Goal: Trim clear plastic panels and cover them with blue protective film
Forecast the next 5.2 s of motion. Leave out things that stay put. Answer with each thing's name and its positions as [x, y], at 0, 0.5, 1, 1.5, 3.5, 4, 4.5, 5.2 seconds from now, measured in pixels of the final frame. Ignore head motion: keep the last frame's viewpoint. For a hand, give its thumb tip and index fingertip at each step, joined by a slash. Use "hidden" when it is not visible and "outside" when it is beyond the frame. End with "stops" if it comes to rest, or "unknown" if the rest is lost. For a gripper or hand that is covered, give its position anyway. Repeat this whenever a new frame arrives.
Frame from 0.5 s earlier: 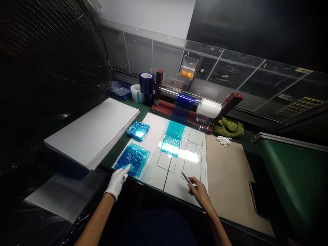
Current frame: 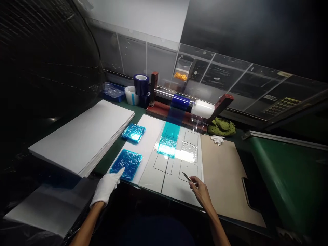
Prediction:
slim metal trimming knife: [188, 178] [202, 167] [198, 164] [223, 177] stops
clear plastic panel: hidden hidden hidden hidden outside [310, 131] hidden hidden
clear protective film strip: [189, 152] [189, 152] [194, 153] [190, 176] hidden [185, 190] stops
left hand: [126, 170]/[119, 184] [185, 164]/[184, 150] [190, 154]/[193, 148] [180, 185]/[197, 182] unknown
right hand: [190, 181]/[188, 180] [207, 169]/[205, 168] [206, 166]/[204, 165] [228, 181]/[226, 175] outside outside unknown

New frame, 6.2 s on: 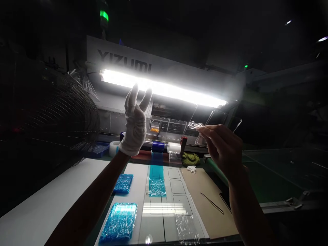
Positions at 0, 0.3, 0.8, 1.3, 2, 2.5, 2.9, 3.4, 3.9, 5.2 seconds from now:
slim metal trimming knife: [212, 202] [212, 202] [212, 202] [212, 202] hidden hidden hidden hidden hidden [221, 196]
clear plastic panel: [165, 116] [164, 116] [158, 130] [133, 165] [123, 172] [133, 183] [148, 180] [168, 184] [182, 186] [205, 195]
clear plastic panel: [221, 131] [224, 129] [212, 134] [175, 163] [163, 171] [169, 185] [176, 183] [192, 196] [203, 197] [193, 180]
curly clear plastic sprue: [195, 126] [197, 124] [185, 133] [151, 166] [140, 171] [151, 178] [161, 179] [181, 185] [194, 185] hidden
left hand: [137, 104]/[142, 80] [143, 103]/[143, 81] [166, 157]/[153, 103] [135, 181]/[129, 146] [122, 191]/[120, 154] [136, 201]/[135, 164] [148, 196]/[152, 167] [162, 198]/[171, 171] [180, 196]/[184, 173] [207, 207]/[201, 179]
right hand: [200, 136]/[194, 131] [202, 134]/[196, 130] [191, 141]/[184, 140] [177, 173]/[178, 148] [163, 189]/[161, 147] [167, 204]/[164, 159] [178, 197]/[175, 160] [203, 201]/[193, 167] [214, 198]/[199, 170] [217, 189]/[214, 195]

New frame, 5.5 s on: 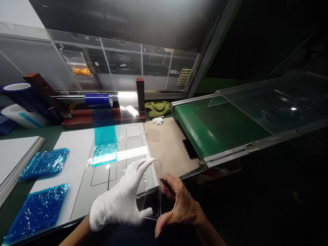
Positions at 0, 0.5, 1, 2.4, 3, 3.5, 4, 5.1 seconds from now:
slim metal trimming knife: [165, 184] [174, 208] [182, 215] [178, 165] stops
clear plastic panel: [150, 189] [155, 201] [157, 190] [134, 165] stops
clear plastic panel: [153, 135] [153, 135] [153, 135] [153, 135] [149, 136] [135, 132] [137, 168] [140, 174]
curly clear plastic sprue: hidden hidden hidden hidden hidden [145, 133] [149, 162] [148, 165]
left hand: [148, 206]/[152, 160] [152, 227]/[165, 173] [153, 207]/[163, 164] [98, 217]/[123, 202] [93, 218]/[118, 199] [96, 215]/[115, 198] [154, 177]/[127, 155] [144, 182]/[142, 158]
right hand: outside/[164, 192] outside/[173, 213] [168, 245]/[182, 213] [134, 170]/[132, 151] [144, 138]/[147, 129] [145, 129]/[144, 131] [154, 151]/[151, 155] [148, 164]/[147, 169]

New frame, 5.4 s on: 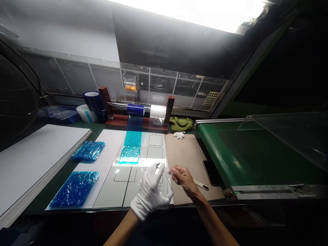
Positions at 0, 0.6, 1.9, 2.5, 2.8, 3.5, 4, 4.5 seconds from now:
slim metal trimming knife: [199, 184] [199, 184] [199, 184] [184, 182] [172, 187] [170, 193] [171, 199] [183, 198]
clear plastic panel: [159, 184] [159, 188] [140, 183] [149, 185] [157, 191] [160, 195] [161, 197] [157, 190]
curly clear plastic sprue: [170, 174] [174, 181] hidden hidden hidden hidden hidden hidden
left hand: [167, 190]/[162, 164] [163, 201]/[164, 169] [136, 178]/[144, 172] [156, 202]/[147, 167] [162, 212]/[157, 167] [169, 224]/[163, 169] [171, 224]/[166, 170] [163, 212]/[159, 166]
right hand: [170, 169]/[168, 176] [175, 172]/[175, 181] [216, 200]/[218, 205] [179, 173]/[176, 178] [164, 209]/[170, 196] [163, 237]/[173, 200] [163, 231]/[175, 206] [167, 213]/[183, 203]

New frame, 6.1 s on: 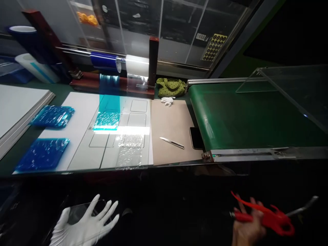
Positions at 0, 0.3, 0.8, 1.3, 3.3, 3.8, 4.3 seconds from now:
clear plastic panel: [85, 212] outside outside outside [126, 152] [137, 123] [136, 117]
red air blow gun: [269, 218] outside outside outside hidden hidden hidden
left hand: [84, 202]/[100, 194] [54, 245]/[76, 226] outside outside [128, 141]/[119, 128] [112, 149]/[76, 137] [106, 159]/[74, 154]
right hand: [257, 205]/[259, 200] outside outside outside [122, 162]/[131, 133] [141, 131]/[143, 111] [139, 122]/[138, 106]

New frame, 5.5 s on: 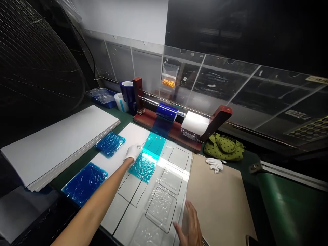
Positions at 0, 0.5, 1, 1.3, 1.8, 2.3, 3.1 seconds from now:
slim metal trimming knife: [205, 242] [205, 242] [205, 242] [205, 242] [205, 242] [205, 242] [178, 235]
blue protective film strip: hidden [145, 160] [138, 170] [131, 178] [117, 206] [126, 191] [126, 191]
right hand: [177, 219]/[187, 203] [166, 228]/[173, 210] [145, 199]/[148, 195] [115, 216]/[116, 228] outside outside [176, 238]/[171, 231]

